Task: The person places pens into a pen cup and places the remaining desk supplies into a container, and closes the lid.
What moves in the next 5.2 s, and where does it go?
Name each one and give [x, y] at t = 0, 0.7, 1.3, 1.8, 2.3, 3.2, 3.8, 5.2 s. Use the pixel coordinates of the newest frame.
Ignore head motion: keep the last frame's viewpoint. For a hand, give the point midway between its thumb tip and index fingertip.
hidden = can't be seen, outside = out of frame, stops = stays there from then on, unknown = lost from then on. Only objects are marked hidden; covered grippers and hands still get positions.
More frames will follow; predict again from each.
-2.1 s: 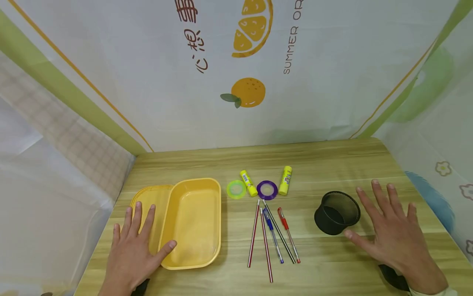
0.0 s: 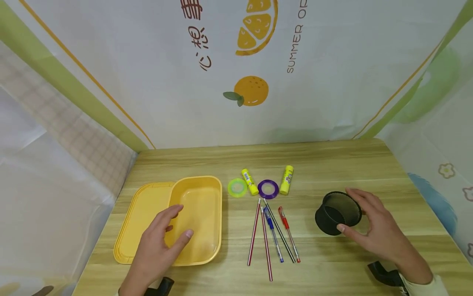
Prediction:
left hand: [184, 218] [209, 220] [231, 224] [247, 231] [259, 240] stops

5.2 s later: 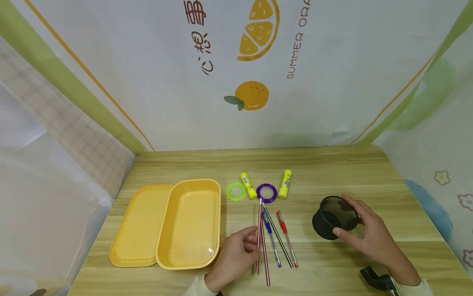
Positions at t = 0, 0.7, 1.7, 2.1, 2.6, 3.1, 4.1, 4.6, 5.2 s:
red striped pencil: [259, 235] [264, 230] [279, 210] [291, 199] [303, 189] [321, 191] [324, 204] [326, 212] [325, 212]
left hand: [256, 241] [264, 233] [279, 212] [292, 202] [306, 193] [324, 195] [325, 197] [322, 197] [309, 192]

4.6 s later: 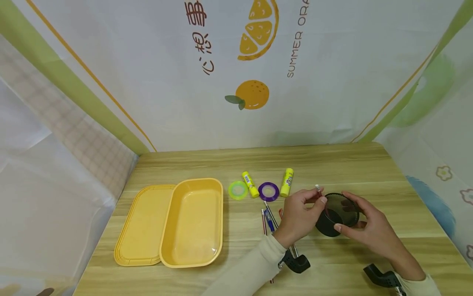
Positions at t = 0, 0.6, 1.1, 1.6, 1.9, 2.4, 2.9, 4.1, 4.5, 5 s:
left hand: [323, 194] [311, 189] [303, 191] [289, 204] [283, 210] [273, 222] [267, 231] [267, 232] [264, 230] [261, 226]

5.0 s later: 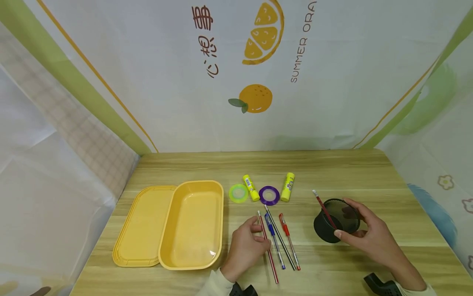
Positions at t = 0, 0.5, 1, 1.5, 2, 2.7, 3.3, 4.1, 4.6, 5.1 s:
red striped pencil: [268, 247] [270, 242] [271, 237] [278, 227] [286, 218] [301, 199] [307, 193] [317, 201] [321, 205] [325, 209]
left hand: [261, 230] [265, 226] [267, 222] [273, 213] [279, 205] [294, 190] [300, 187] [310, 194] [317, 199] [317, 201]

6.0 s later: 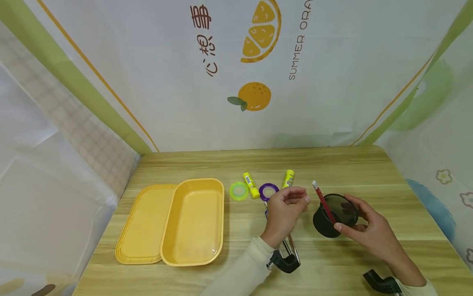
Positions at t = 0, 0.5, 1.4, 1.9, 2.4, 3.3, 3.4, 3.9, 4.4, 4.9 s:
left hand: [306, 196] [291, 198] [271, 212] [269, 219] [270, 219] [269, 219] [269, 219] [269, 217] [270, 213] [274, 207]

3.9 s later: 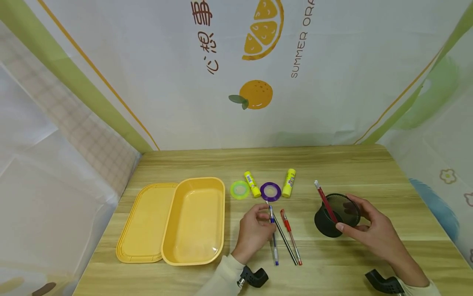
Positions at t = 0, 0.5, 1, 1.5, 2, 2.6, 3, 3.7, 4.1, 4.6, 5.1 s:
blue capped pen: [273, 235] [276, 233] [280, 228] [291, 222] [298, 213] [309, 201] [311, 198] [321, 196] [325, 202] [328, 210] [328, 214]
left hand: [270, 217] [271, 212] [275, 207] [284, 202] [290, 193] [296, 181] [300, 181] [309, 181] [316, 190] [318, 196] [313, 196]

